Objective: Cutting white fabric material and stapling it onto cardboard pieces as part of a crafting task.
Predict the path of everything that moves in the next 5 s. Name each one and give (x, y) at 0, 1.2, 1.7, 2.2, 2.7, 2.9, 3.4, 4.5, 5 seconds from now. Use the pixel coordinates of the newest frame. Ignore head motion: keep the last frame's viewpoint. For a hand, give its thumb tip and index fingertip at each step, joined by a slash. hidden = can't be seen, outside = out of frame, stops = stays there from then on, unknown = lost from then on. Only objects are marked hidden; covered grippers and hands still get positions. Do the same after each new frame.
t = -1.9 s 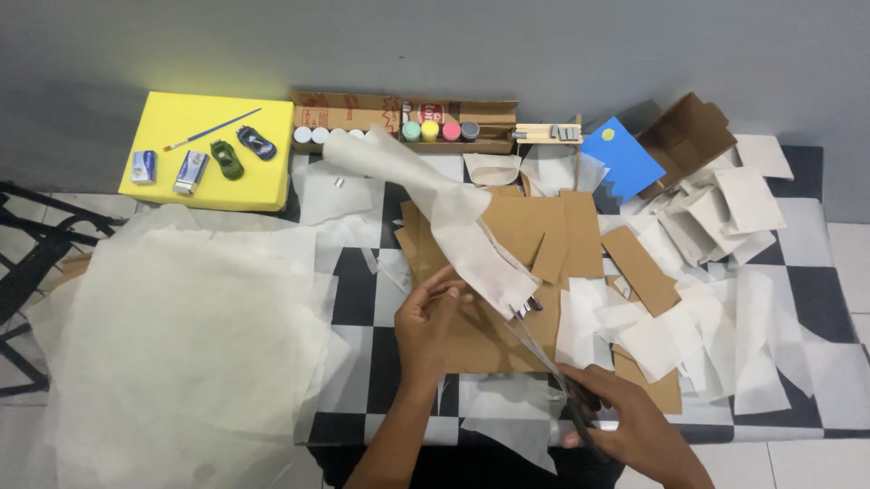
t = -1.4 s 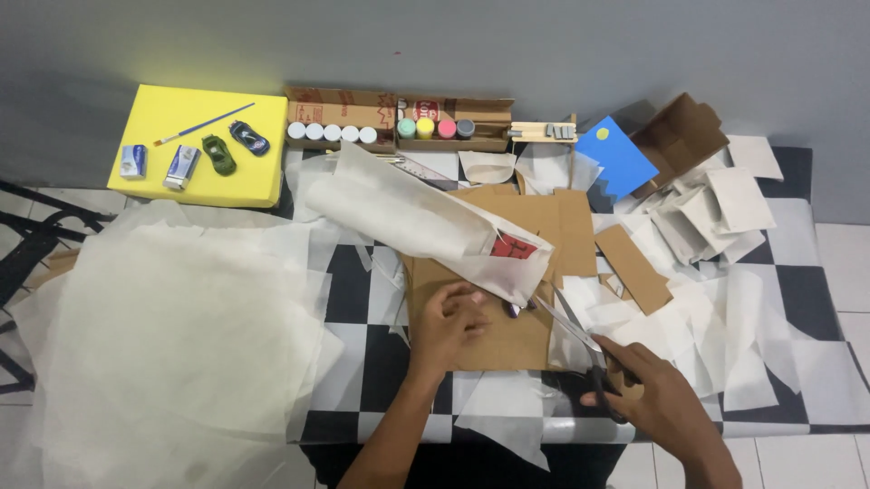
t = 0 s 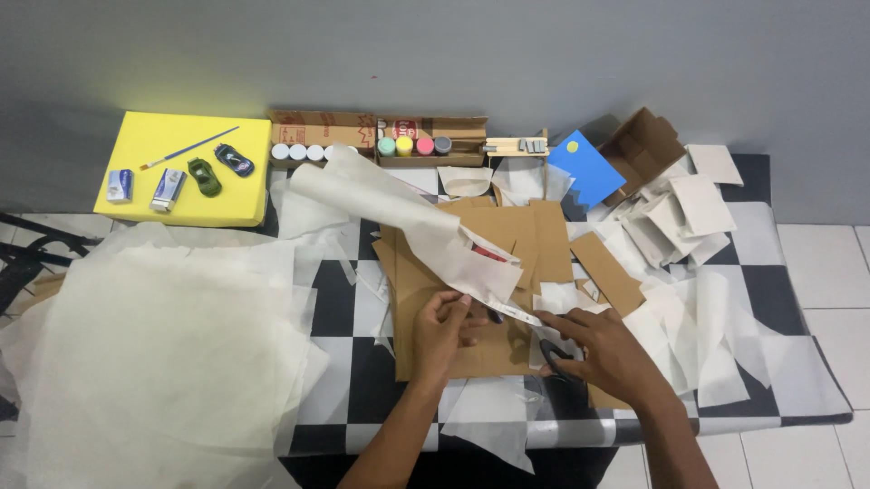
black-handled scissors: (541, 333) (512, 330) (507, 325) (505, 325) (504, 323) (503, 323) (502, 324) (499, 329) (522, 365)
fabric-wrapped red cardboard square: (487, 272) (485, 270) (486, 274) (488, 274) (490, 274) (491, 277) (490, 280) (483, 288) (418, 239)
white fabric piece: (381, 201) (391, 195) (397, 194) (395, 200) (396, 203) (396, 199) (398, 203) (404, 200) (348, 166)
left hand: (468, 296)/(469, 296) (463, 304)/(461, 299) (467, 305)/(466, 301) (469, 308)/(468, 305) (470, 312)/(468, 310) (471, 314)/(470, 313) (469, 315)/(469, 312) (468, 308)/(459, 301) (419, 281)/(420, 272)
right hand: (549, 367)/(536, 313) (521, 365)/(509, 312) (521, 358)/(510, 315) (521, 353)/(509, 311) (521, 354)/(519, 324) (515, 356)/(517, 319) (515, 362)/(509, 318) (513, 363)/(503, 322) (499, 394)/(502, 340)

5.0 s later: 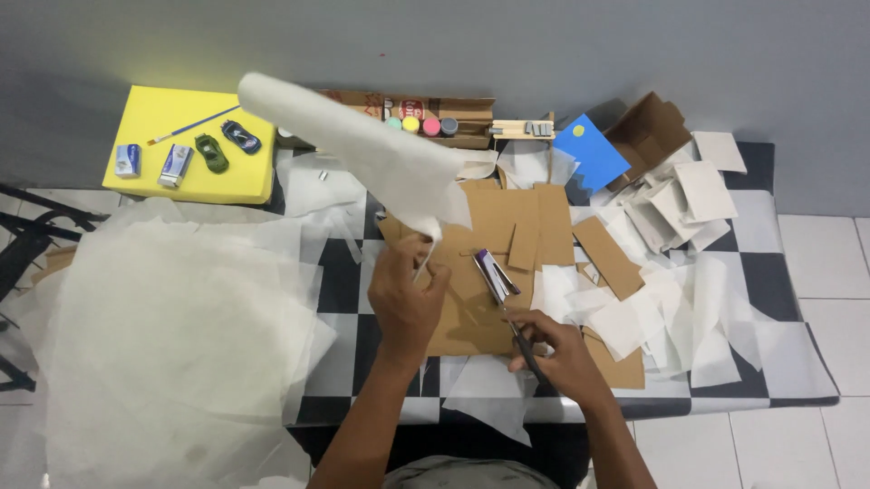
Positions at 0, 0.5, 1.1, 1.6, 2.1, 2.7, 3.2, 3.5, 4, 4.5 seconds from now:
black-handled scissors: (523, 344) (515, 332) (488, 326) (484, 326) (483, 323) (486, 314) (487, 314) (489, 313) (490, 339) (490, 324)
fabric-wrapped red cardboard square: (424, 217) (420, 243) (423, 242) (418, 242) (417, 243) (426, 252) (429, 263) (425, 257) (409, 248) (423, 276)
white fabric piece: (356, 143) (540, 237) (545, 257) (540, 261) (542, 257) (545, 264) (546, 266) (545, 267) (545, 269) (555, 284)
left hand: (425, 259)/(426, 250) (429, 261)/(442, 260) (442, 268)/(452, 273) (447, 272)/(453, 278) (447, 273)/(452, 283) (451, 285)/(454, 297) (458, 298)/(453, 313) (447, 288)/(447, 294) (391, 238)/(381, 220) (404, 258)/(398, 241)
right hand: (500, 371)/(504, 320) (528, 365)/(501, 351) (498, 356)/(466, 336) (483, 360)/(466, 332) (479, 360)/(463, 328) (478, 353)/(472, 326) (479, 345)/(472, 316) (485, 342)/(472, 319) (511, 383)/(468, 357) (474, 362)/(468, 314)

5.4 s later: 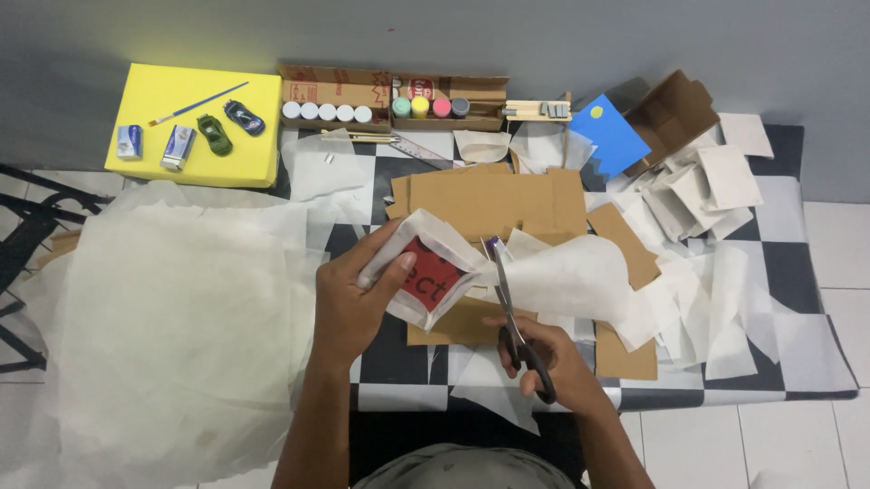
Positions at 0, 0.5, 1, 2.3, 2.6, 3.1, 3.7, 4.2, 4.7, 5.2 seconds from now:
black-handled scissors: (513, 326) (513, 331) (549, 285) hidden (609, 302) stops
fabric-wrapped red cardboard square: (426, 273) (426, 273) (416, 263) (434, 258) (436, 255) (451, 255) (476, 263) (477, 242) (465, 225) (461, 223)
white fabric piece: (571, 277) (571, 277) (542, 268) (650, 216) (646, 234) stops
small purple stapler: (495, 247) (495, 247) (495, 247) (495, 247) (495, 247) (519, 257) (515, 252) (467, 299) (509, 281) (493, 256)
left hand: (410, 262)/(403, 223) (412, 270)/(410, 223) (395, 248)/(387, 219) (413, 258)/(400, 250) (422, 259)/(407, 243) (444, 255)/(431, 242) (467, 266)/(457, 256) (492, 269)/(480, 279) (473, 250)/(464, 253) (472, 249)/(460, 251)
right hand: (523, 385)/(487, 327) (526, 389)/(489, 334) (522, 319)/(536, 275) (682, 262)/(694, 245) (530, 270)/(540, 256) (516, 273)/(522, 261) (490, 267)/(501, 272) (495, 269)/(489, 281) (499, 281)/(506, 261) (505, 272)/(519, 268)

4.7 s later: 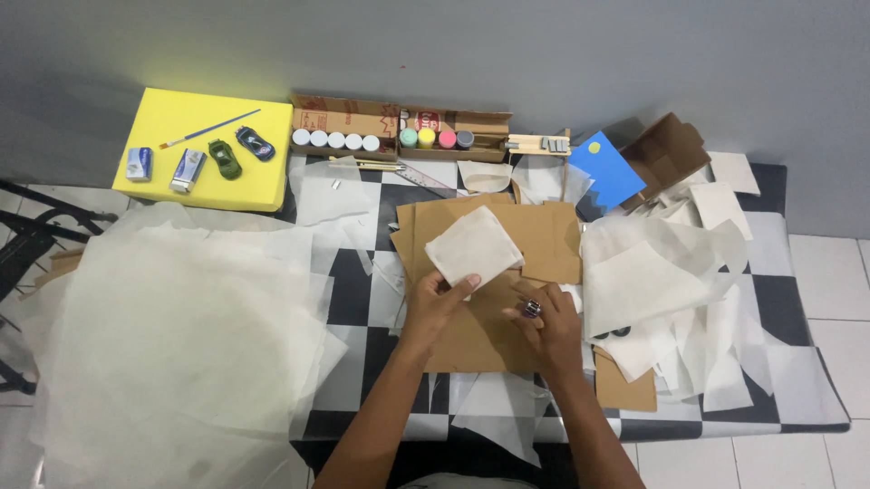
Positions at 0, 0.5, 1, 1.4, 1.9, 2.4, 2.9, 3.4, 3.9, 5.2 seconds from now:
fabric-wrapped red cardboard square: (474, 250) (470, 248) (474, 252) (467, 252) (473, 257) (478, 263) (481, 268) (481, 267) (483, 264) (497, 280)
small purple stapler: (529, 310) (510, 286) (485, 295) (494, 299) (493, 293) (491, 298) (489, 299) (491, 299) (498, 295) (549, 275)
left hand: (483, 275)/(472, 277) (481, 274)/(468, 276) (482, 281)/(468, 278) (477, 279)/(464, 278) (483, 284)/(467, 283) (485, 291)/(469, 288) (483, 294)/(470, 290) (485, 292)/(469, 287) (480, 284)/(473, 281) (470, 287)/(468, 280)
right hand: (506, 306)/(513, 286) (511, 297)/(524, 293) (484, 301)/(495, 280) (478, 311)/(492, 288) (489, 302)/(492, 282) (486, 311)/(493, 294) (484, 310)/(492, 296) (487, 308)/(494, 296) (490, 298)/(493, 293) (528, 280)/(534, 261)

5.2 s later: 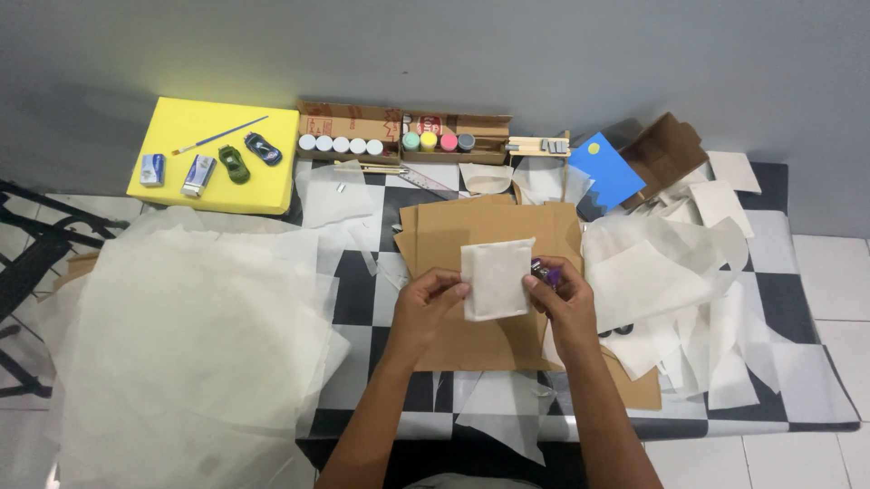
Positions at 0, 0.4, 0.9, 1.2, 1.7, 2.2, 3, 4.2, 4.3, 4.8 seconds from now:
fabric-wrapped red cardboard square: (496, 280) (494, 289) (487, 285) (475, 251) (474, 254) (482, 258) (475, 263) (475, 265) (480, 270) (487, 271)
small purple stapler: (546, 273) (540, 273) (525, 274) (532, 279) (528, 273) (492, 293) (485, 290) (501, 314) stops
left hand: (470, 286)/(468, 280) (476, 297)/(460, 281) (474, 292)/(468, 295) (460, 264)/(458, 271) (476, 276)/(466, 271) (485, 284)/(475, 280) (476, 281)/(466, 274) (461, 271)/(459, 267) (464, 276)/(461, 271) (464, 282)/(464, 275)
right hand: (526, 279)/(532, 261) (517, 279)/(526, 256) (515, 280)/(517, 257) (507, 275)/(522, 272) (505, 280)/(525, 265) (490, 298)/(489, 282) (487, 293)/(485, 290) (506, 293)/(513, 270) (505, 295)/(508, 277) (526, 286)/(529, 273)

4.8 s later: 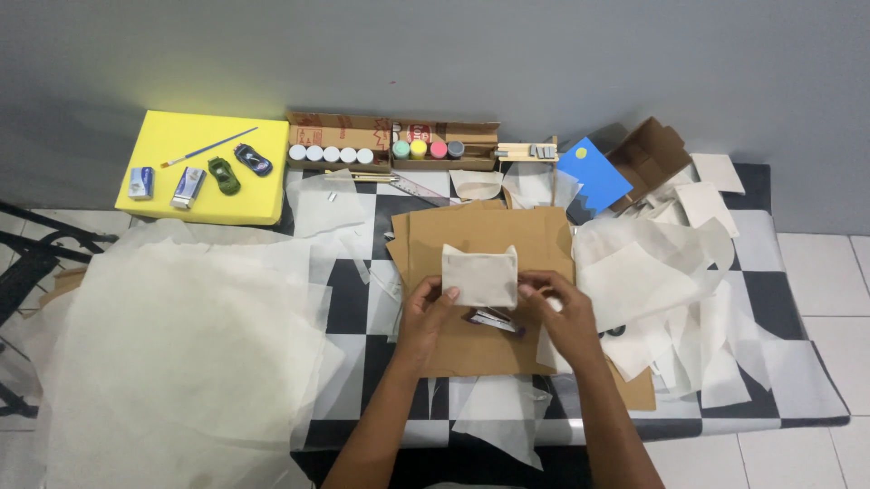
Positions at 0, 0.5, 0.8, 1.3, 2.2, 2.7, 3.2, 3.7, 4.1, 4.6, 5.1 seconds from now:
fabric-wrapped red cardboard square: (480, 277) (474, 275) (475, 277) (477, 277) (647, 221) (703, 220) stops
white fabric piece: (646, 269) (630, 282) (629, 291) (641, 313) (669, 311) stops
small purple stapler: (495, 321) (495, 321) (495, 321) (495, 321) (495, 321) (495, 321) (491, 311) (511, 308) (539, 293) stops
small brown cardboard rectangle: (547, 270) (547, 270) (547, 270) (547, 270) (547, 270) (547, 270) (547, 270) (547, 270) (540, 268) (527, 265) (528, 264)
left hand: (458, 288)/(457, 281) (450, 289)/(452, 281) (451, 291)/(451, 281) (452, 291)/(454, 282) (465, 297)/(464, 279) (468, 293)/(468, 279) (468, 292)/(470, 280) (445, 304)/(413, 268) (451, 304)/(409, 274) (447, 306)/(407, 273) (445, 309)/(408, 273)
right hand: (519, 291)/(521, 278) (616, 298)/(639, 292) (665, 307)/(656, 294) (711, 348)/(676, 329) (652, 256)/(660, 252) (634, 277)/(636, 266) (497, 322)/(495, 296) (495, 313)/(505, 303) (522, 292)/(550, 272) (507, 326)/(525, 279) (600, 386)/(630, 366)

